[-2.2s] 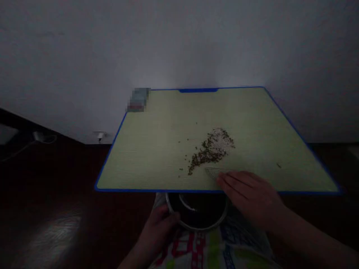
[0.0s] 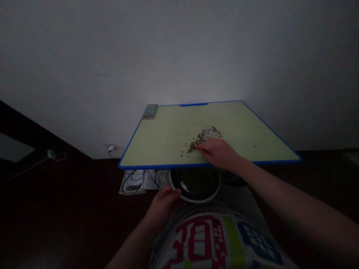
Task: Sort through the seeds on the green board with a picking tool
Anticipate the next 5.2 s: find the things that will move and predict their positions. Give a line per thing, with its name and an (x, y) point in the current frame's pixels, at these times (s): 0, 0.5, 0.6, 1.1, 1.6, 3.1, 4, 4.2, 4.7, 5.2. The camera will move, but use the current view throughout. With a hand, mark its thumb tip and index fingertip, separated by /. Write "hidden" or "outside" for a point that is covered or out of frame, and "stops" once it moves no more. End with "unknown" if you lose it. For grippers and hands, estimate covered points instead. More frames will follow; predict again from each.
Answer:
clear plastic picking tool: (194, 149) (196, 150) (196, 151) (197, 148) (195, 149) (194, 151) (189, 154) (192, 149) (184, 147) (189, 153)
right hand: (201, 150)/(195, 149) (204, 152)/(197, 150) (204, 152)/(198, 150) (204, 149)/(198, 147) (204, 150)/(197, 149) (201, 152)/(194, 151) (196, 156)/(190, 154) (197, 152)/(191, 150) (189, 148)/(184, 147) (195, 154)/(189, 153)

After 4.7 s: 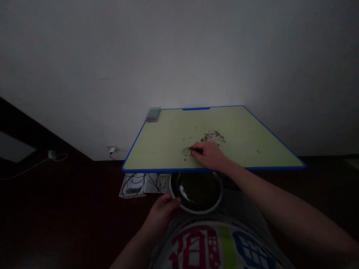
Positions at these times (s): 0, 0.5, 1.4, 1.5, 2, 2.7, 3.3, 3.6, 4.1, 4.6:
clear plastic picking tool: (188, 151) (193, 157) (189, 163) (190, 164) (198, 159) (201, 151) (202, 154) stops
right hand: (193, 152)/(188, 151) (200, 158)/(193, 157) (196, 162)/(190, 163) (197, 163)/(191, 164) (206, 162)/(199, 161) (208, 153)/(201, 150) (209, 158)/(202, 156) (208, 156)/(201, 154) (208, 153)/(202, 151) (210, 157)/(203, 155)

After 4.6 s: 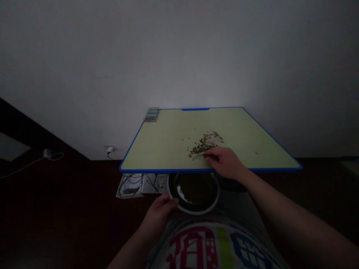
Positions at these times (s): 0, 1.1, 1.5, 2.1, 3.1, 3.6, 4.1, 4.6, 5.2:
clear plastic picking tool: (200, 155) (197, 156) (197, 165) (196, 158) (198, 157) (195, 155) (194, 154) (194, 156) (188, 162)
right hand: (209, 158)/(202, 156) (204, 158)/(198, 156) (206, 166)/(200, 167) (202, 167)/(195, 162) (206, 161)/(199, 161) (202, 159)/(194, 159) (201, 157)/(193, 157) (202, 159)/(195, 159) (194, 165)/(188, 164)

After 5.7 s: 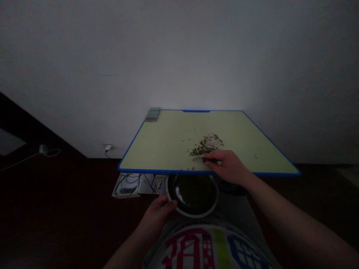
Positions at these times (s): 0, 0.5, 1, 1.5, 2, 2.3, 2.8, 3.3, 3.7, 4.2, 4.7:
clear plastic picking tool: (199, 158) (185, 164) (189, 174) (178, 163) (209, 159) (223, 155) (210, 161) (207, 157) (204, 158) stops
right hand: (207, 162)/(200, 159) (192, 165)/(185, 164) (197, 178)/(190, 177) (182, 175)/(178, 167) (219, 168)/(208, 162) (232, 162)/(223, 158) (220, 165)/(211, 163) (215, 160)/(208, 160) (213, 163)/(206, 161) (212, 165)/(204, 162) (212, 167)/(203, 163)

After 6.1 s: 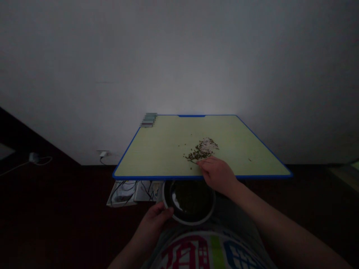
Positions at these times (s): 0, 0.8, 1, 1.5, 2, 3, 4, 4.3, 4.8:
clear plastic picking tool: (196, 161) (190, 166) (191, 167) (190, 166) (187, 173) (180, 171) (229, 157) (227, 153) (221, 157)
steel bowl of green beans: (189, 200) (189, 200) (189, 199) (189, 200) (189, 199) (188, 201) (188, 198) (183, 195) (177, 188)
left hand: (175, 207)/(178, 204) (176, 208)/(179, 205) (175, 208)/(178, 204) (175, 209)/(178, 204) (175, 208)/(178, 204) (177, 209)/(178, 205) (175, 207)/(176, 204) (170, 203)/(171, 200) (165, 195)/(164, 193)
right hand: (202, 168)/(195, 165) (198, 170)/(192, 169) (200, 171)/(194, 170) (198, 170)/(191, 169) (195, 174)/(188, 176) (186, 181)/(181, 175) (238, 159)/(231, 158) (235, 154)/(229, 153) (231, 159)/(223, 159)

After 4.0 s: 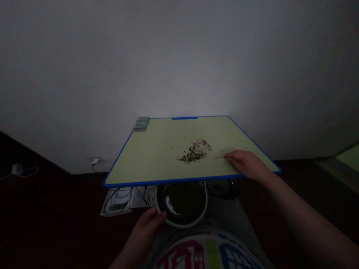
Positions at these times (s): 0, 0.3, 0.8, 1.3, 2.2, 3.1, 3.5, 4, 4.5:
clear plastic picking tool: (221, 157) (219, 153) (214, 158) (217, 158) (216, 159) (213, 157) (212, 158) (214, 159) (214, 162)
steel bowl of green beans: (182, 202) (178, 198) (172, 192) (171, 188) stops
steel bowl of white rice: (223, 187) (223, 187) (223, 187) (223, 187) (223, 187) (219, 197) (215, 197) stops
left hand: (169, 211)/(170, 208) (164, 207)/(166, 204) (160, 200)/(159, 198) (158, 191)/(157, 192) (211, 193)/(211, 198) (203, 199)/(204, 195) (198, 200)/(199, 197) stops
right hand: (229, 158)/(223, 158) (227, 153)/(221, 153) (223, 159)/(215, 160) (227, 157)/(219, 159) (226, 159)/(218, 160) (223, 158)/(215, 159) (221, 159)/(213, 160) (223, 160)/(215, 161) (225, 163)/(216, 164)

